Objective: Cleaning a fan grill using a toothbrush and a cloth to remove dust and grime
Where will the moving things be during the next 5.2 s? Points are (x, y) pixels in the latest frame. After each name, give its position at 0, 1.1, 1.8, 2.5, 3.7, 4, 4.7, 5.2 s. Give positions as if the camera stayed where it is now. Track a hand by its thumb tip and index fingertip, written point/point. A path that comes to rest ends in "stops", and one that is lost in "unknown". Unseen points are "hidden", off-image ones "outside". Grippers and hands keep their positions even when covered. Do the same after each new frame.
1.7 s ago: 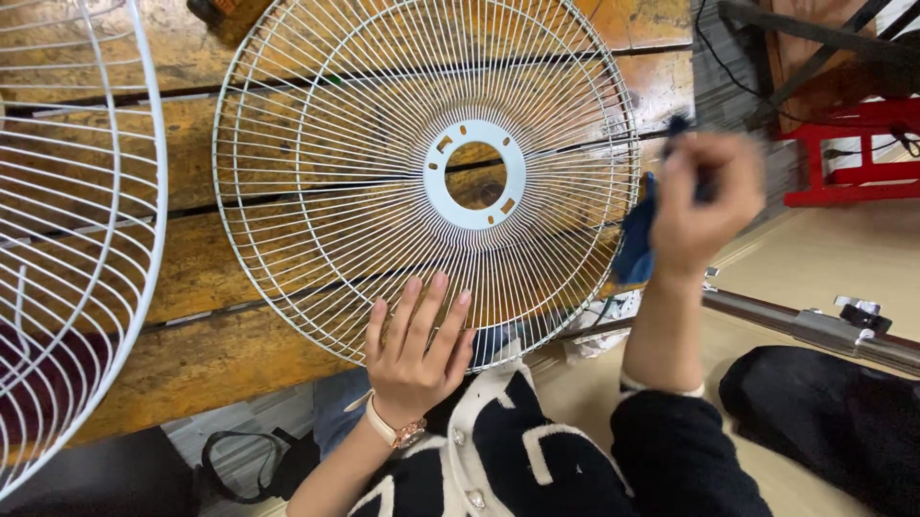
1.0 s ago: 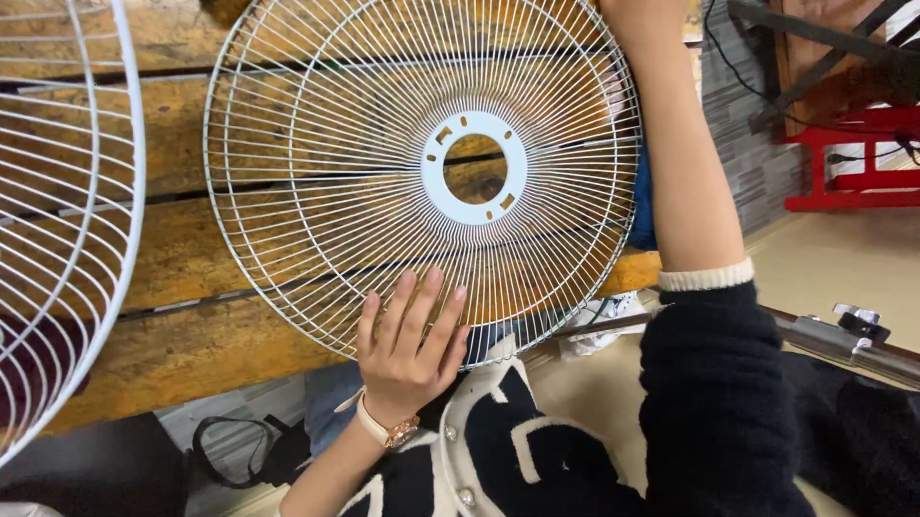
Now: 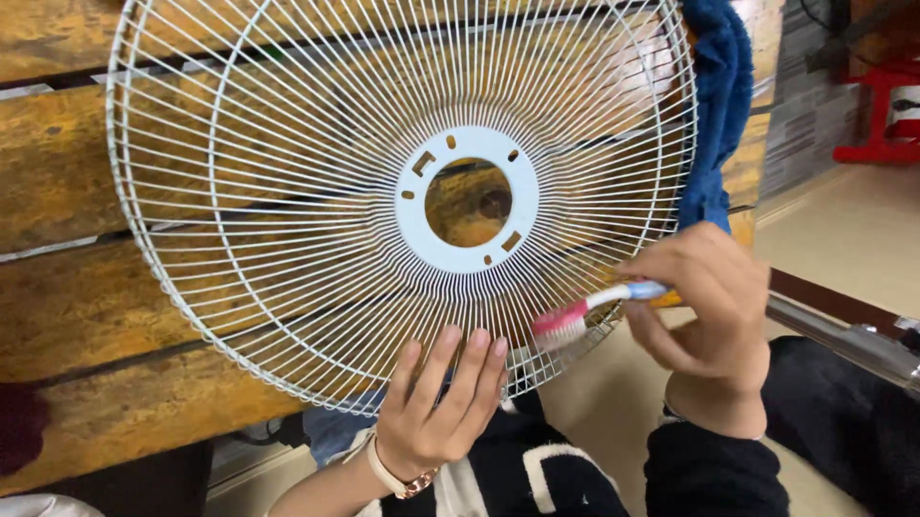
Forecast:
white wire fan grill with ring hub: (446, 194) (450, 204) (454, 199) (436, 205) (445, 208) (446, 205) (482, 178) (469, 183)
pink and blue toothbrush: (632, 293) (609, 292) (624, 317) (652, 289) (617, 293) (631, 267) (728, 285) (801, 361)
left hand: (499, 359)/(505, 341) (500, 375)/(500, 353) (490, 370)/(500, 351) (483, 377)/(492, 363) (483, 395)/(484, 375) (481, 394)/(482, 373) (511, 418)/(520, 398) (469, 415)/(495, 421)
right hand: (616, 298)/(618, 261) (590, 260)/(594, 290) (647, 280)/(757, 254) (654, 246)/(651, 277) (603, 267)/(601, 282) (628, 237)/(626, 266) (736, 282)/(753, 255) (807, 399)/(809, 346)

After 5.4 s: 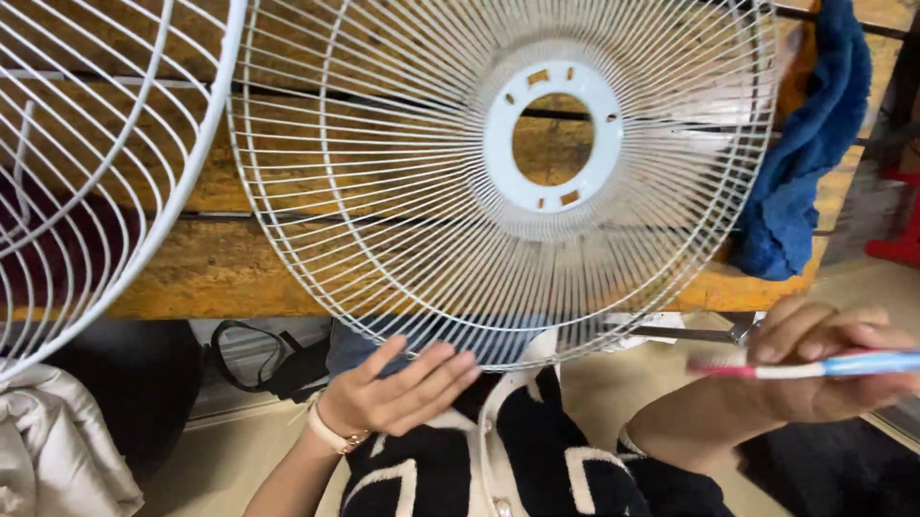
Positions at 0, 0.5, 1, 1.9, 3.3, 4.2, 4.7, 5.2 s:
pink and blue toothbrush: (834, 366) (694, 295) (699, 302) (780, 247) (755, 325) (654, 277) (639, 272) (724, 285)
left hand: (461, 364)/(484, 364) (515, 327)/(482, 281) (533, 320)/(452, 247) (540, 319)/(453, 246) (533, 318)/(479, 260) (521, 319)/(519, 301) (515, 315)/(511, 303) (514, 311)/(514, 298)
right hand: (900, 389)/(864, 336) (661, 285)/(684, 279) (760, 274)/(721, 279) (763, 228)/(769, 242) (773, 374)/(756, 365) (606, 281)/(623, 279) (602, 265)/(619, 274) (717, 285)/(710, 252)

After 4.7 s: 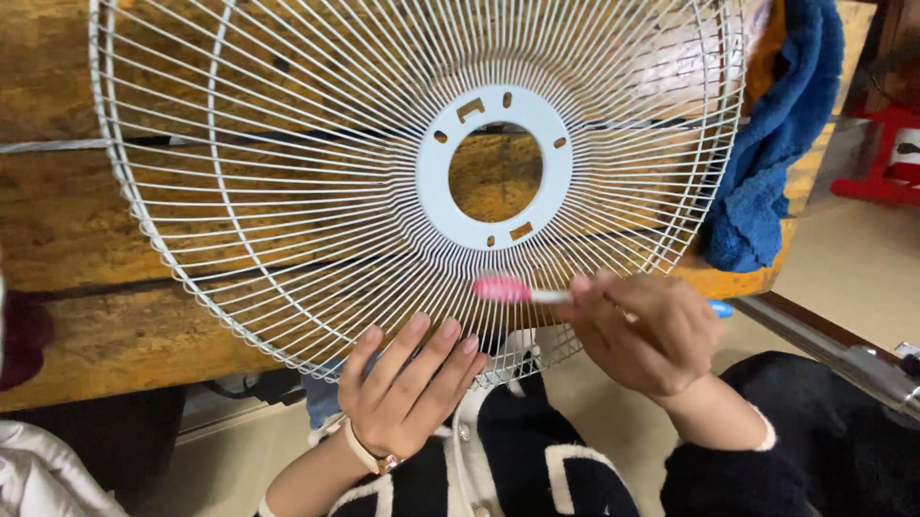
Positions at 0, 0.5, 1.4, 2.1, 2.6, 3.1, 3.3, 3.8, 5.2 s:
pink and blue toothbrush: (601, 299) (687, 315) (679, 247) (636, 280) (630, 280) (620, 275) (697, 210) (658, 246) (696, 236)
left hand: (478, 350)/(470, 342) (476, 347)/(472, 337) (468, 340)/(471, 337) stops
right hand: (563, 292)/(581, 301) (678, 320)/(672, 276) (688, 223)/(684, 260) (660, 239)/(662, 280) (635, 239)/(634, 271) (637, 211)/(651, 246) (682, 188)/(688, 234) (651, 216)/(652, 256) (698, 203)/(692, 254)

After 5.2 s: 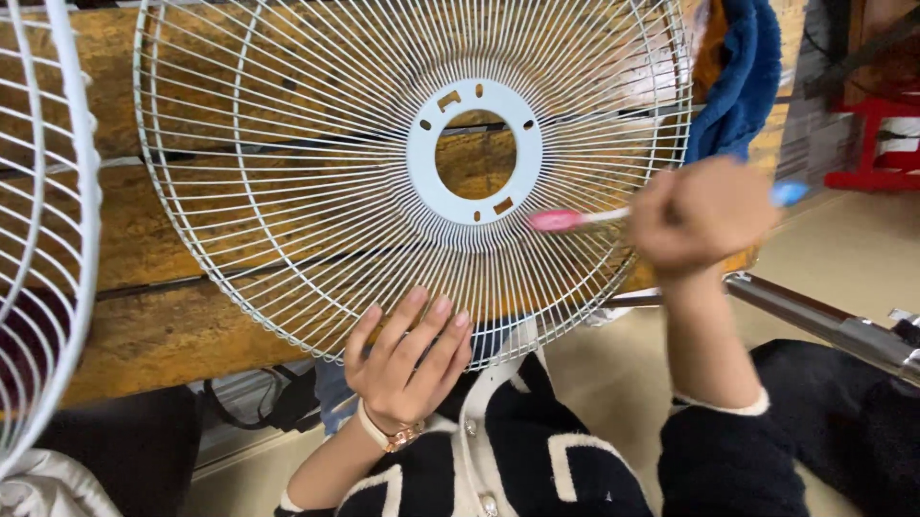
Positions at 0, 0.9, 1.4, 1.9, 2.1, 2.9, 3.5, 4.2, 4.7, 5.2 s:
pink and blue toothbrush: (664, 208) (824, 255) (662, 231) (651, 208) (723, 155) (753, 181) (723, 202) (744, 143) (689, 164) (640, 216)
left hand: (459, 322)/(464, 315) (496, 347)/(514, 330) (509, 320)/(493, 289) (507, 317)/(463, 267) stops
right hand: (661, 177)/(663, 226) (868, 277)/(859, 242) (633, 232)/(638, 224) (633, 186)/(657, 180) (692, 146)/(698, 138) (732, 163)/(747, 151) (689, 172)/(693, 177) (681, 152)/(698, 149) (662, 159)/(681, 150) (630, 177)/(649, 167)

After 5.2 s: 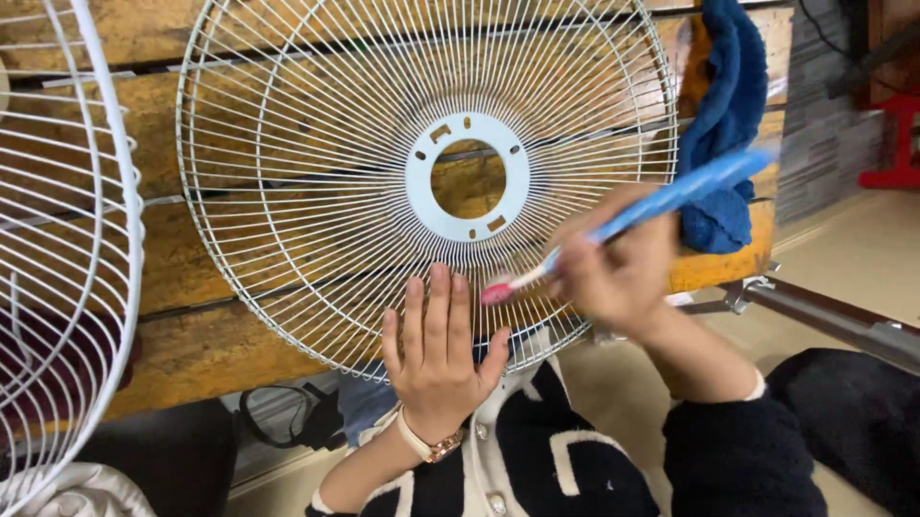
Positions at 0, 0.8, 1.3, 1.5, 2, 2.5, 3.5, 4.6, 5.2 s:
pink and blue toothbrush: (621, 224) (705, 178) (738, 99) (718, 124) (656, 191) (660, 212) (611, 182) (701, 126) (596, 120)
left hand: (504, 323)/(458, 278) (503, 325)/(458, 278) (502, 325)/(456, 280) (502, 324)/(457, 279) (505, 328)/(461, 280) (504, 331)/(457, 284) (511, 330)/(503, 285) (510, 334)/(508, 289) (510, 330)/(498, 301)
right hand: (609, 188)/(624, 178) (669, 149)/(669, 151) (697, 108)/(727, 68) (663, 137)/(677, 131) (637, 182)/(647, 168) (662, 168)/(673, 124) (719, 92)/(663, 133) (807, 40)/(739, 74) (677, 15)/(611, 87)

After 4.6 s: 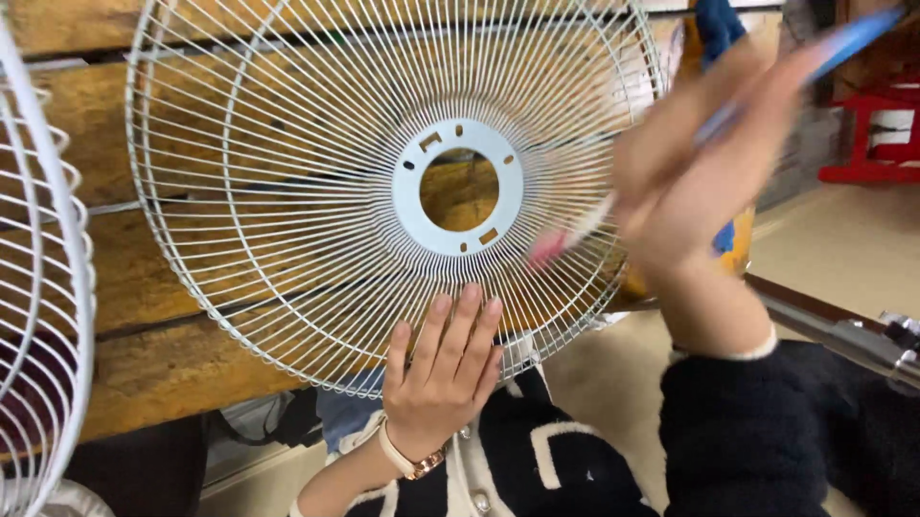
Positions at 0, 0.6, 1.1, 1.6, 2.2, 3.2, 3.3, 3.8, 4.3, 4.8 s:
pink and blue toothbrush: (697, 144) (596, 143) (351, 158) (392, 123) (546, 99) (585, 255) (586, 257) (759, 266) (637, 212) (534, 296)
left hand: (496, 344)/(494, 300) (495, 340)/(484, 312) (498, 337)/(486, 311) (500, 340)/(487, 316) stops
right hand: (812, 60)/(737, 90) (691, 38)/(610, 106) (354, 31)/(341, 137) outside/(388, 93) (646, 17)/(563, 55) (726, 249)/(664, 239) (745, 253)/(673, 242) (916, 304)/(828, 268) (657, 275)/(673, 247) (566, 318)/(567, 297)

